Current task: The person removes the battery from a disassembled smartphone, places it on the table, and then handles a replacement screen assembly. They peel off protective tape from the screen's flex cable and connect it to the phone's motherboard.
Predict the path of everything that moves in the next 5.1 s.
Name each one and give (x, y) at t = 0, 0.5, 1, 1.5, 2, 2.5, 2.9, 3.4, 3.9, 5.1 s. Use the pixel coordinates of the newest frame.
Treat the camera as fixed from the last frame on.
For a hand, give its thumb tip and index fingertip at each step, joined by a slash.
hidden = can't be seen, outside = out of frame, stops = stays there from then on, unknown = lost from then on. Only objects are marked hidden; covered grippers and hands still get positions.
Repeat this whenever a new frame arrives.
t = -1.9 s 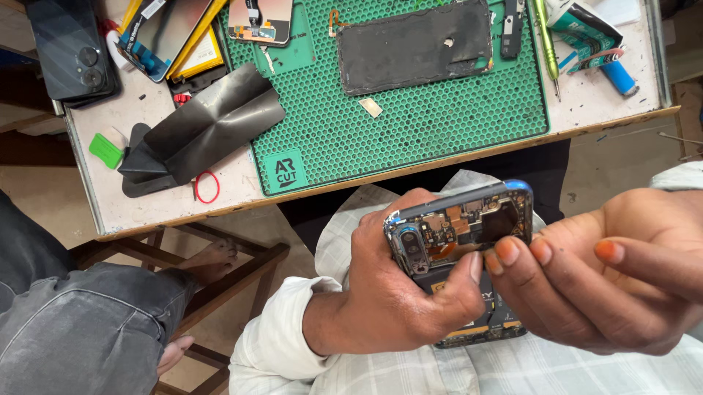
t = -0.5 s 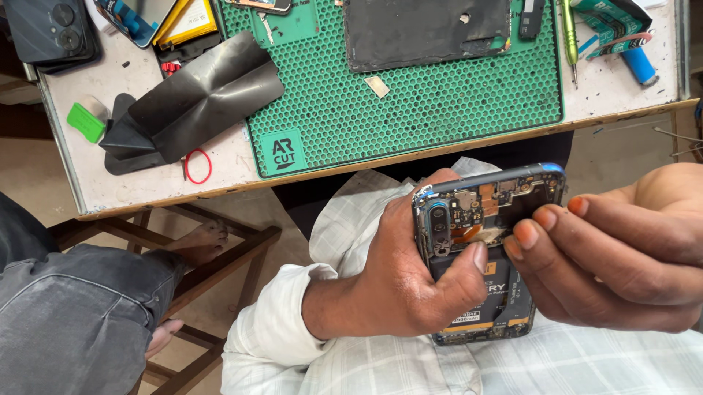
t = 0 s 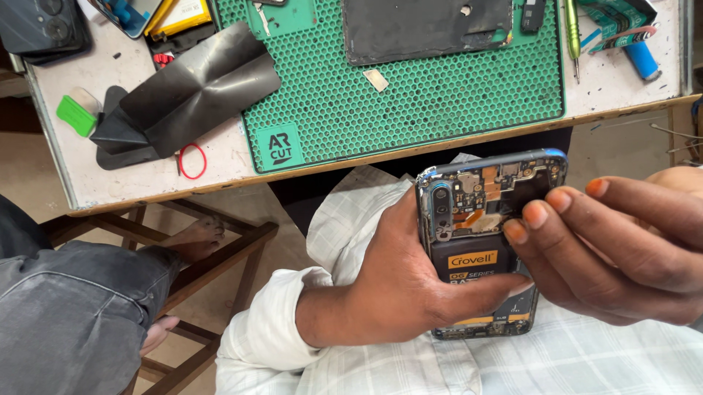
opened blue smartphone: (487, 247) (497, 247) (503, 252) (496, 252) (488, 252) (475, 247) (428, 217) (406, 185) (413, 198) (415, 208)
black and orange Crovell battery: (481, 278) (488, 280) (493, 284) (488, 284) (486, 285) (473, 280) (437, 247) (430, 211) (429, 222) (423, 228)
left hand: (517, 293)/(492, 199) (523, 296)/(476, 203) (526, 292)/(480, 210) (526, 295)/(474, 212) (492, 252)/(486, 214) (479, 228)/(484, 187) (422, 194)/(427, 161) (420, 187)/(396, 171) (426, 196)/(409, 184) (432, 223)/(419, 176)
right hand: (524, 230)/(510, 235) (537, 233)/(521, 250) (537, 236)/(530, 253) (541, 230)/(526, 250) (523, 250)/(517, 244) (526, 222)/(505, 215) (480, 162)/(456, 181) (439, 186)/(441, 146) (443, 195)/(447, 172) (429, 192)/(436, 182)

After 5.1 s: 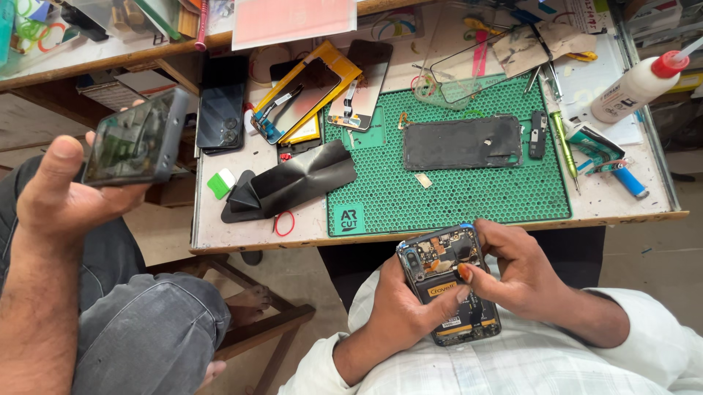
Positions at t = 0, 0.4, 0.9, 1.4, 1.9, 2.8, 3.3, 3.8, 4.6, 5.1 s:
opened blue smartphone: (450, 283) (448, 270) (410, 184) (417, 198) (417, 202) (407, 206) (409, 208) (403, 205) (419, 213) (410, 207)
black and orange Crovell battery: (457, 302) (454, 288) (426, 206) (437, 222) (439, 228) (431, 230) (433, 232) (426, 229) (437, 244) (431, 234)
left hand: (464, 294)/(454, 255) (468, 283)/(457, 247) (432, 187)/(408, 160) (436, 210)/(431, 193) (413, 211)/(415, 181) (406, 211)/(404, 166) (408, 214)/(406, 168) (396, 206)/(397, 162) (413, 215)/(431, 176) (401, 208)/(416, 169)
right hand: (463, 273)/(469, 265) (460, 256)/(470, 249) (458, 212)/(445, 173) (476, 221)/(459, 179) (475, 229)/(458, 186) (462, 231)/(451, 190) (464, 235)/(455, 193) (473, 255)/(451, 195) (476, 224)/(476, 223) (477, 228)/(467, 197)

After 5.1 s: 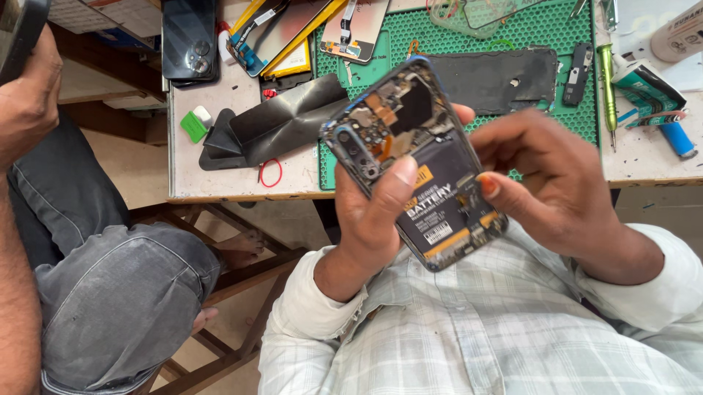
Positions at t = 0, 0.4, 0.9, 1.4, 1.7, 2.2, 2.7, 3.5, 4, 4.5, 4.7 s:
opened blue smartphone: (417, 165) (440, 98) (412, 90) (302, 107) (382, 98) (384, 122) (395, 118) stops
black and orange Crovell battery: (439, 196) (484, 157) (525, 122) (569, 137) (566, 116) (533, 126) (506, 143) (512, 162) (498, 209) (446, 233) (509, 124)
left hand: (405, 164)/(426, 115) (457, 140)/(420, 50) (451, 144)/(396, 44) (251, 109)/(278, 62) (342, 103)/(333, 70) (340, 110)/(318, 93) (497, 161)/(489, 124) (489, 162)/(474, 155) (495, 199)/(496, 180) (447, 229)/(450, 203) (398, 153)/(352, 100)
right hand: (494, 190)/(483, 151) (448, 197)/(462, 106) (464, 185)/(496, 86) (557, 139)/(568, 124) (562, 121)/(583, 93) (561, 119)/(535, 106) (501, 143)/(518, 129) (501, 157)/(523, 152) (504, 214)/(533, 183) (491, 286)/(472, 214) (516, 169)/(551, 122)

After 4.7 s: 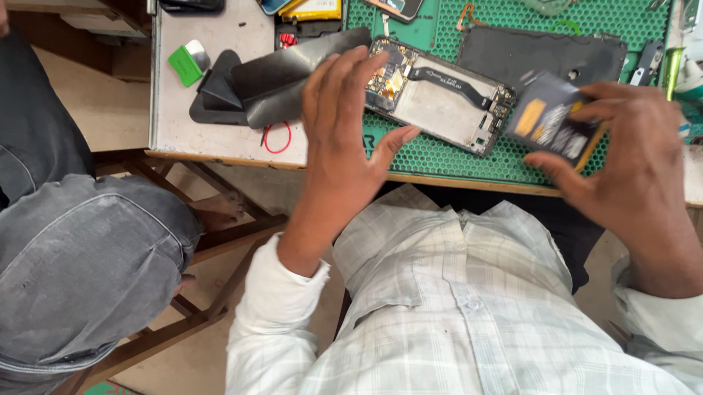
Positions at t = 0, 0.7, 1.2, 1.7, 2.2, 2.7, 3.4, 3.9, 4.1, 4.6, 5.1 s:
opened blue smartphone: (437, 97) (430, 101) (446, 119) (446, 143) (447, 152) (474, 169) (489, 183) (482, 168) (459, 145) (461, 134) (484, 148)
black and orange Crovell battery: (558, 121) (586, 100) (586, 100) (586, 100) (586, 100) (586, 100) (586, 100) (571, 111) (568, 101) (647, 71) (508, 154)
left hand: (425, 134)/(388, 64) (393, 139)/(396, 28) (399, 136)/(373, 58) (418, 130)/(403, 113) (423, 148)/(401, 127) (445, 164)/(423, 138) (480, 181)/(466, 152) (440, 142)/(436, 106) (389, 119)/(390, 100) (390, 131)/(383, 72) (409, 144)/(412, 99)
right hand: (538, 168)/(591, 124) (446, 164)/(474, 71) (455, 180)/(503, 73) (452, 192)/(513, 105) (449, 200)/(522, 126) (490, 215)/(524, 122) (496, 173)/(512, 150) (520, 151)/(548, 79) (547, 139)/(585, 66) (568, 133)/(611, 71) (492, 208)/(507, 143)

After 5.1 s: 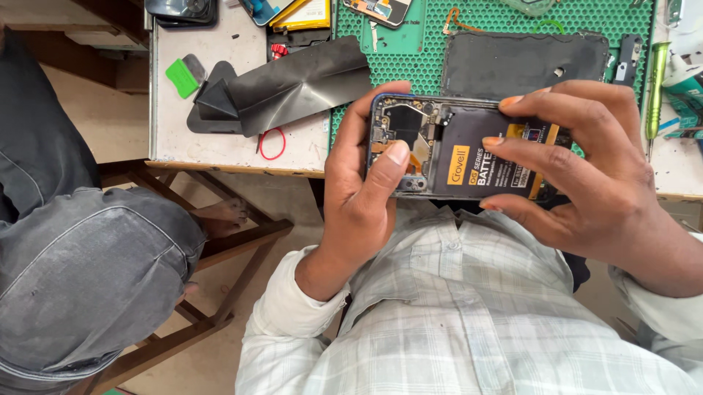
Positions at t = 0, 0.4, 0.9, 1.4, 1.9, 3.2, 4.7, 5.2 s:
opened blue smartphone: (467, 149) (469, 155) (473, 158) (487, 167) (495, 182) (474, 201) (455, 202) (462, 211)
black and orange Crovell battery: (494, 154) (505, 161) (504, 158) (513, 170) (515, 187) (501, 206) (472, 233) (475, 240)
left hand: (398, 148)/(400, 103) (402, 156)/(405, 106) (394, 153)/(394, 107) (461, 181)/(422, 123) (470, 183)/(438, 148) (443, 203)/(410, 165) (484, 225)/(479, 189) (480, 233)/(477, 198)
right hand: (485, 208)/(495, 143) (486, 213)/(499, 156) (580, 163)/(561, 115) (550, 181)/(556, 135) (569, 176)/(568, 174) (539, 218)/(547, 195) (506, 244)/(498, 219) (534, 227)/(527, 194)

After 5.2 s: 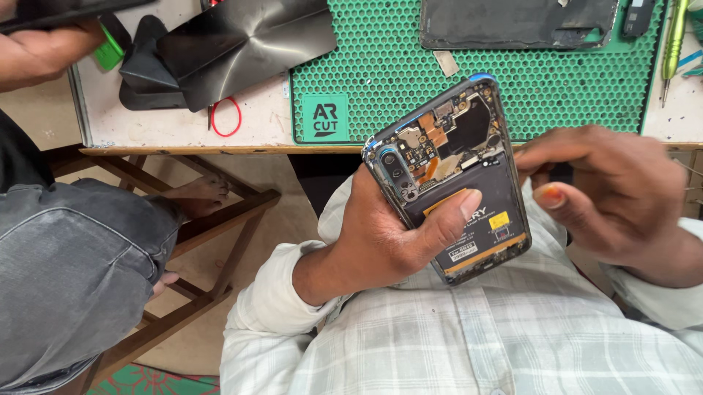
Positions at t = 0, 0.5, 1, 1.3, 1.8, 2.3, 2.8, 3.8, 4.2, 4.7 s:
opened blue smartphone: (450, 181) (460, 181) (470, 184) (468, 187) (473, 210) (485, 220) (486, 230) (492, 243) (493, 254) (489, 243)
black and orange Crovell battery: (467, 217) (478, 215) (486, 213) (482, 222) (484, 250) (491, 259) (489, 269) (490, 279) (487, 287) (484, 271)
left hand: (471, 205)/(467, 165) (479, 205)/(470, 168) (485, 213)/(480, 177) (485, 219)/(484, 176) (488, 226)/(499, 191) (497, 236)/(507, 189) (495, 246)/(509, 193) (497, 254)/(513, 211) (498, 256)/(515, 213) (495, 238)/(510, 194)
right hand: (532, 192)/(524, 154) (529, 167)/(519, 127) (521, 176)/(524, 144) (520, 175)/(529, 148) (545, 181)/(545, 186) (571, 189)/(543, 204) (565, 201)/(539, 213) (583, 214)/(547, 237) (558, 232)/(538, 245) (545, 205)/(517, 211)

